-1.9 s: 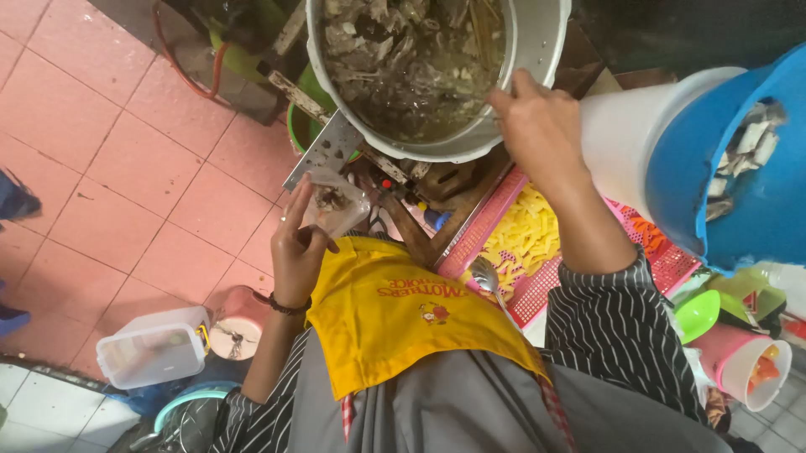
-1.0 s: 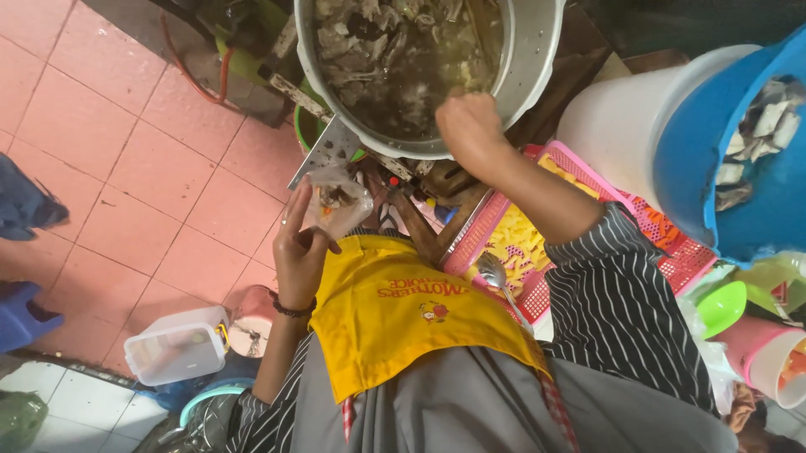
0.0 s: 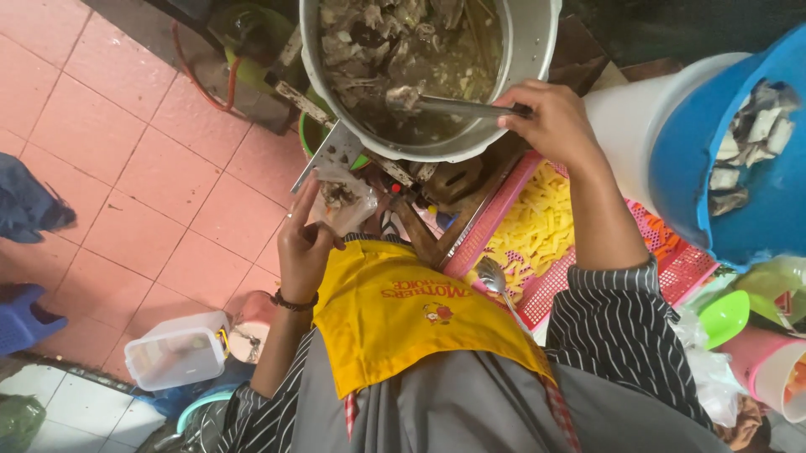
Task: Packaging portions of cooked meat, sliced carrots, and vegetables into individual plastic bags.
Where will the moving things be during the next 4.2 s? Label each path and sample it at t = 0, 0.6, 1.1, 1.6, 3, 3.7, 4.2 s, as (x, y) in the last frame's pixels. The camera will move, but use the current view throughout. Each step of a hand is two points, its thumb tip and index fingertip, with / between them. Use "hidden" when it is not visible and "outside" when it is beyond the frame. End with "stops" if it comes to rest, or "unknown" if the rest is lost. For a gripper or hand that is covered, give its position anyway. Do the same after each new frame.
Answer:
metal tongs: (463, 107) (486, 107) (444, 113) (446, 106) (450, 125) (487, 95) (487, 137)
clear plastic bag with meat and vegetables: (341, 199) (337, 202) (339, 201) (339, 197) (331, 133) (330, 136) (337, 146)
left hand: (327, 231)/(314, 180) (324, 234)/(309, 181) (324, 231)/(310, 182) (321, 227)/(312, 180) (297, 175)/(291, 99) (304, 176)/(290, 98) (314, 180)/(298, 100)
right hand: (500, 122)/(500, 105) (520, 108)/(520, 102) (466, 118)/(468, 107) (482, 111)/(483, 101) (468, 125)/(468, 112) (528, 114)/(531, 102) (543, 146)/(549, 128)

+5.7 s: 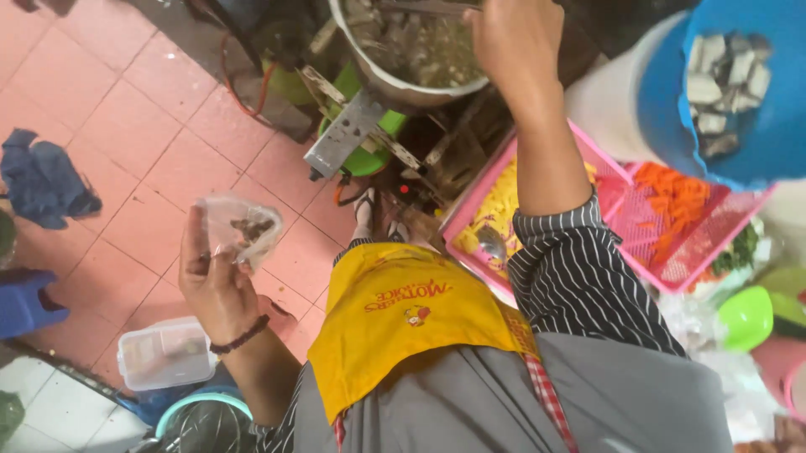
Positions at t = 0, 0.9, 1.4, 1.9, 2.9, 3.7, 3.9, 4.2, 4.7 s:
metal tongs: (435, 6) (494, 182) stops
clear plastic bag with meat and vegetables: (242, 229) (454, 266) (465, 261) (456, 235) (496, 278) (565, 279) stops
clear plastic portion bag: hidden hidden hidden hidden (640, 374) (597, 354) (585, 342) (545, 335) (484, 283)
left hand: (231, 248)/(197, 208) (475, 300)/(503, 261) (485, 293)/(507, 260) (455, 264)/(465, 240) (510, 332)/(512, 322) (593, 360)/(595, 356) (561, 330)/(557, 329) (547, 319)/(550, 308) (469, 274)/(467, 264)
right hand: (471, 18)/(481, 4) (496, 334)/(517, 320) (461, 379)/(468, 365) (569, 381)/(579, 376) (641, 387)/(634, 387) (570, 358)/(577, 358) (586, 351)/(594, 344) (564, 349)/(547, 339) (483, 304)/(493, 273)

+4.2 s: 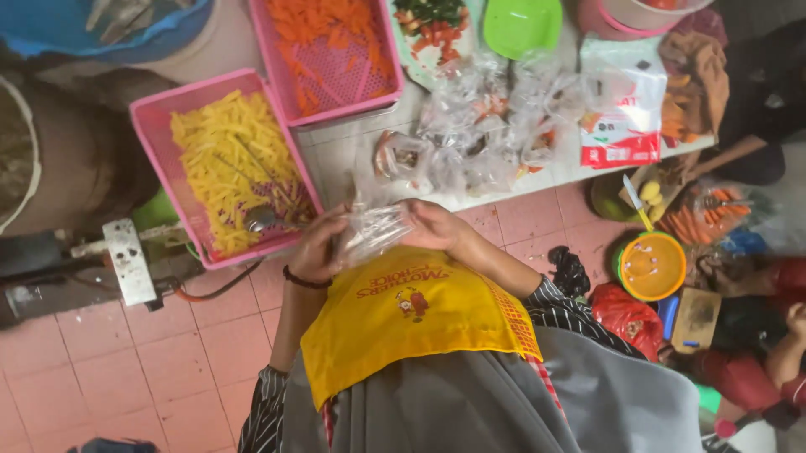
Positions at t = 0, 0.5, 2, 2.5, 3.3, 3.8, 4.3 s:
clear plastic portion bag: (373, 226) (313, 246) (200, 298) (170, 279) (193, 224) (209, 216) (332, 172)
metal serving spoon: (268, 220) (268, 220) (268, 213) (270, 202) (184, 226) (351, 68) (329, 52)
left hand: (333, 229)/(333, 216) (295, 255)/(289, 251) (188, 310)/(185, 297) (175, 297)/(148, 280) (196, 252)/(158, 224) (202, 244)/(172, 202) (323, 190)/(312, 153)
right hand: (416, 205)/(397, 215) (323, 261)/(312, 231) (292, 208)/(293, 209) (299, 202)/(297, 202) (257, 230)/(229, 214) (387, 81)/(381, 78) (342, 57)/(340, 54)

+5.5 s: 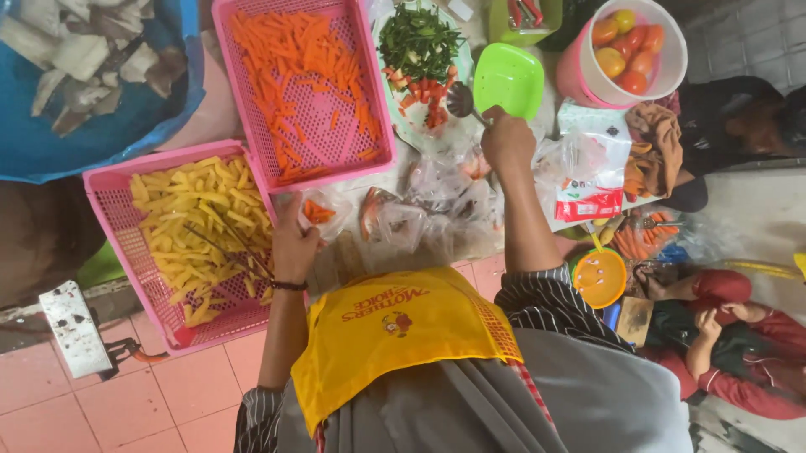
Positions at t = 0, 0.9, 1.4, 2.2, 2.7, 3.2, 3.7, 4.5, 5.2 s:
metal tongs: (229, 247) (229, 247) (229, 247) (246, 256) (221, 252) outside outside (9, 436) outside
clear plastic portion bag: (322, 214) (329, 212) (331, 200) (190, 328) (67, 416) (31, 436) (36, 448) outside outside
metal serving spoon: (467, 106) (435, 119) (398, 153) hidden hidden hidden hidden hidden hidden
left hand: (312, 229)/(300, 191) (318, 223)/(311, 189) (319, 213)/(311, 177) (198, 358)/(149, 325) (84, 440)/(24, 426) outside outside outside outside
right hand: (492, 127)/(485, 117) (463, 142)/(458, 136) (455, 173)/(441, 162) (296, 240)/(280, 222) (304, 235)/(298, 197) (50, 165)/(48, 160) (58, 176)/(46, 159) (137, 352)/(116, 345) (99, 413)/(59, 404)

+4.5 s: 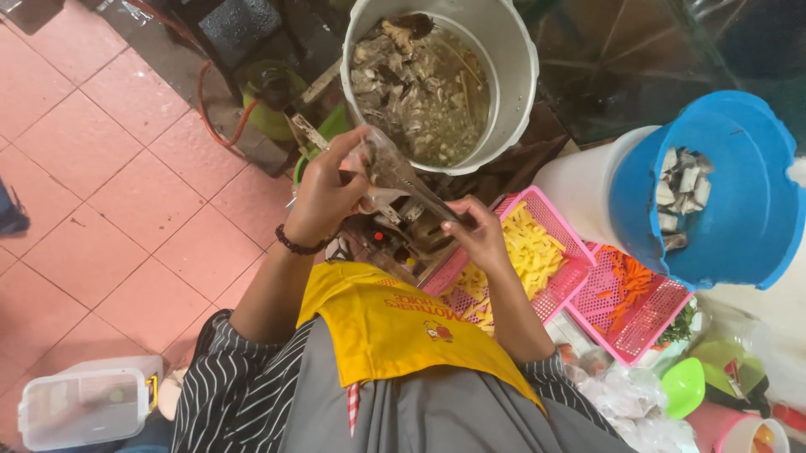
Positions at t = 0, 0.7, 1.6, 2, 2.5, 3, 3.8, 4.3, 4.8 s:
metal tongs: (419, 189) (417, 207) (433, 204) (518, 122) (492, 115) (460, 119) (494, 108) (469, 101) (454, 113)
clear plastic portion bag: (371, 174) (375, 179) (379, 170) (369, 180) (344, 185) (352, 190) stops
left hand: (361, 180)/(367, 133) (368, 201)/(387, 153) (357, 194)/(359, 137) (348, 205)/(353, 148) (324, 213)/(322, 156) (332, 216)/(333, 161) stops
right hand: (443, 225)/(444, 209) (443, 238)/(445, 209) (454, 247)/(461, 217) (536, 135)/(530, 117) (520, 115)/(508, 118) (495, 128)/(491, 118) (518, 127)/(515, 114) (492, 126)/(490, 103) (477, 138)/(479, 116)

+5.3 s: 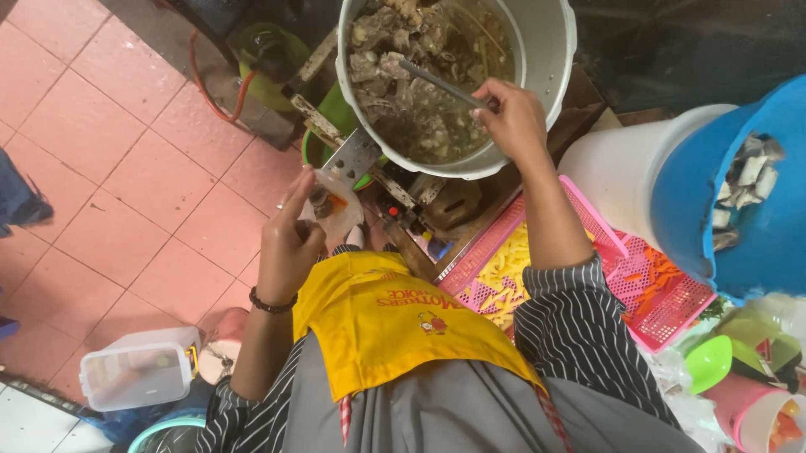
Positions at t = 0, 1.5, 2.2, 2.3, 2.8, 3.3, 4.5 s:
metal tongs: (447, 87) (512, 120) (487, 128) (464, 137) (431, 135) (437, 141) (728, 180)
left hand: (313, 233)/(311, 173) (312, 237)/(309, 176) (310, 240)/(305, 179) (310, 241)/(306, 179) (311, 244)/(310, 180) (316, 243)/(319, 179) (324, 231)/(334, 176)
right hand: (475, 114)/(477, 100) (537, 116)/(527, 112) (523, 130)/(517, 125) (492, 147)/(496, 151) (447, 143)/(460, 140) (468, 141)/(484, 146) (747, 226)/(768, 219)

